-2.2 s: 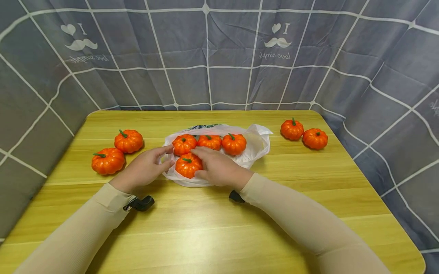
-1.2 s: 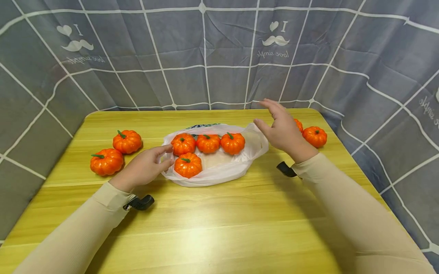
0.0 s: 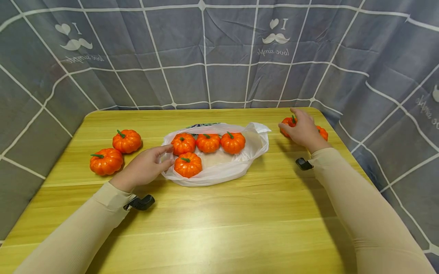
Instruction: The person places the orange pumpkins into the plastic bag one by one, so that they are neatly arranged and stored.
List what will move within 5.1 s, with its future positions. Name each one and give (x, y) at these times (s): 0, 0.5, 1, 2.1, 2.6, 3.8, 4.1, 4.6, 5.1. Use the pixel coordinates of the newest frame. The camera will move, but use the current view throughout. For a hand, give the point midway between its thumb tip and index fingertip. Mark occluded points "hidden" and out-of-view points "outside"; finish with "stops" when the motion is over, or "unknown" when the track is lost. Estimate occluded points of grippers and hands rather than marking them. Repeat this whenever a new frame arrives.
small orange pumpkin: (288, 127) (288, 127) (287, 123) (287, 123) (286, 120) (284, 114) (282, 105) (259, 96) (218, 118)

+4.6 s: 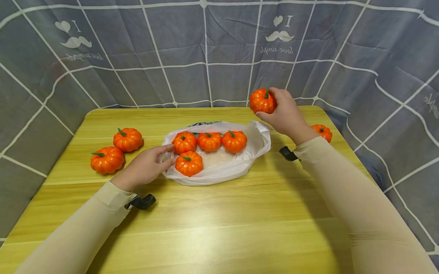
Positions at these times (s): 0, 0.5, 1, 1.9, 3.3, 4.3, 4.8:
small orange pumpkin: (263, 102) (224, 121) (211, 143) (215, 158) (213, 162) stops
right hand: (261, 102) (221, 122) (208, 144) (212, 159) (210, 163) unknown

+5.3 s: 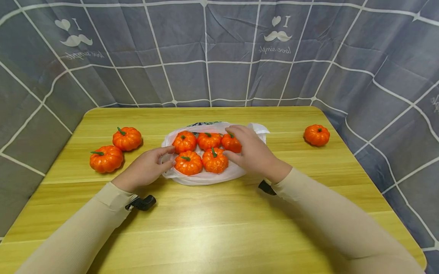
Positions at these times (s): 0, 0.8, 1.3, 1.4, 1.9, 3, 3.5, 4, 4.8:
right hand: (223, 141) (257, 119) (286, 111) (289, 111) (297, 113) (302, 122) (305, 123) (310, 127) (312, 130)

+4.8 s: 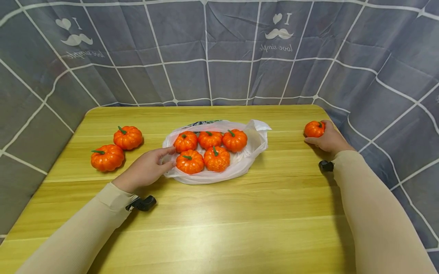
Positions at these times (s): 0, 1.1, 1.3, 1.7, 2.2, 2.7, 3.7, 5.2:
small orange pumpkin: (314, 130) (315, 132) (314, 131) (311, 93) (233, 130) (234, 142) (239, 156) (241, 153)
right hand: (313, 129) (314, 131) (313, 129) (306, 91) (231, 126) (233, 143) (237, 153) (239, 150)

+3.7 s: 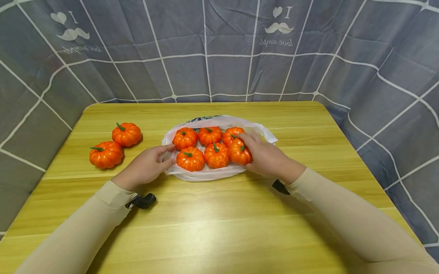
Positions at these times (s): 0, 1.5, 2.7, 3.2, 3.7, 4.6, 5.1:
left hand: (173, 153) (174, 153) (174, 153) (174, 153) (174, 152) (163, 139) (125, 132)
right hand: (238, 150) (239, 147) (244, 147) (243, 148) (242, 150) (242, 147) (252, 150)

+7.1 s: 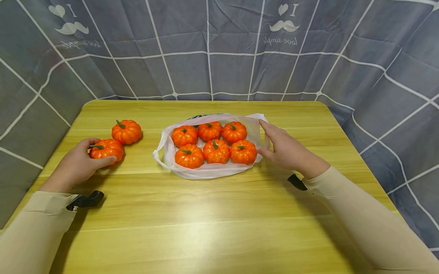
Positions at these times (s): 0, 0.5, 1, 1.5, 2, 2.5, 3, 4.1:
small orange pumpkin: (107, 151) (107, 152) (105, 143) (131, 133) (177, 134) (194, 138) (196, 137) hidden
left hand: (103, 149) (103, 150) (103, 138) (130, 130) (175, 131) (195, 134) (196, 134) unknown

